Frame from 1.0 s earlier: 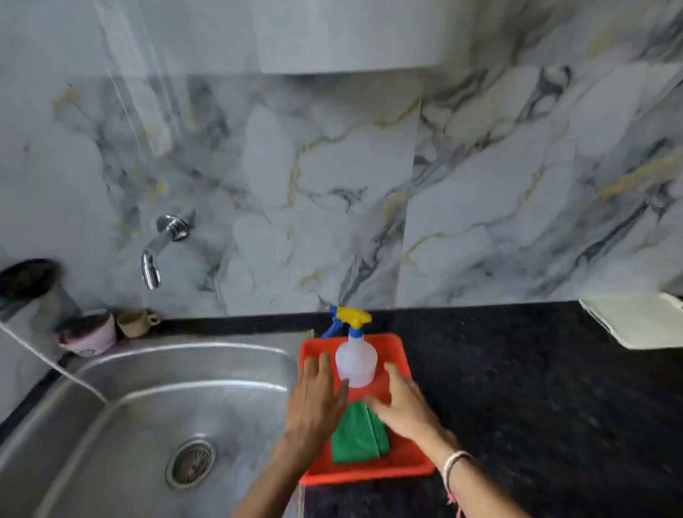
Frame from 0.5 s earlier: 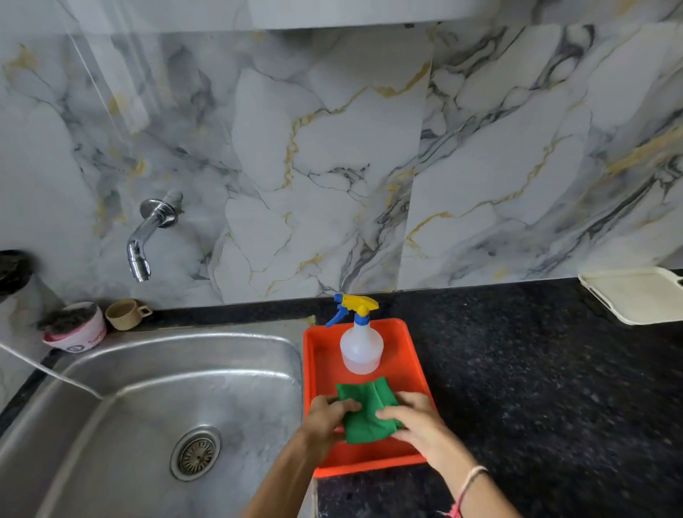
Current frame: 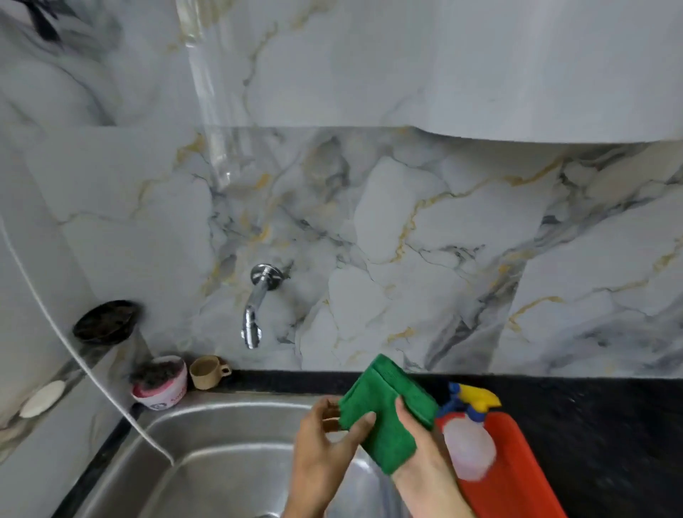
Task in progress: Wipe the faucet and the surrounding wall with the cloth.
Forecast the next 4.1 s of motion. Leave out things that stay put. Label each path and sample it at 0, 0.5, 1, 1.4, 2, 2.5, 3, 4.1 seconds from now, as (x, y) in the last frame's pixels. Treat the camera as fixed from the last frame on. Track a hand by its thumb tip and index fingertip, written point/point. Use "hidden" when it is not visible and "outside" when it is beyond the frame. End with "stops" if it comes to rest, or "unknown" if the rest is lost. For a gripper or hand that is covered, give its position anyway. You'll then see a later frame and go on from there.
green cloth: (386, 412) (234, 274) (284, 308) (240, 290) (244, 274) (244, 294) (273, 359) (238, 304)
left hand: (371, 417)/(354, 408) (221, 228)/(210, 200) stops
right hand: (392, 400)/(376, 392) (258, 282)/(233, 263) (281, 321)/(284, 295) (241, 296)/(229, 296) (238, 287)/(241, 263) (235, 315)/(244, 286) (280, 340)/(280, 331) (218, 318)/(235, 291)

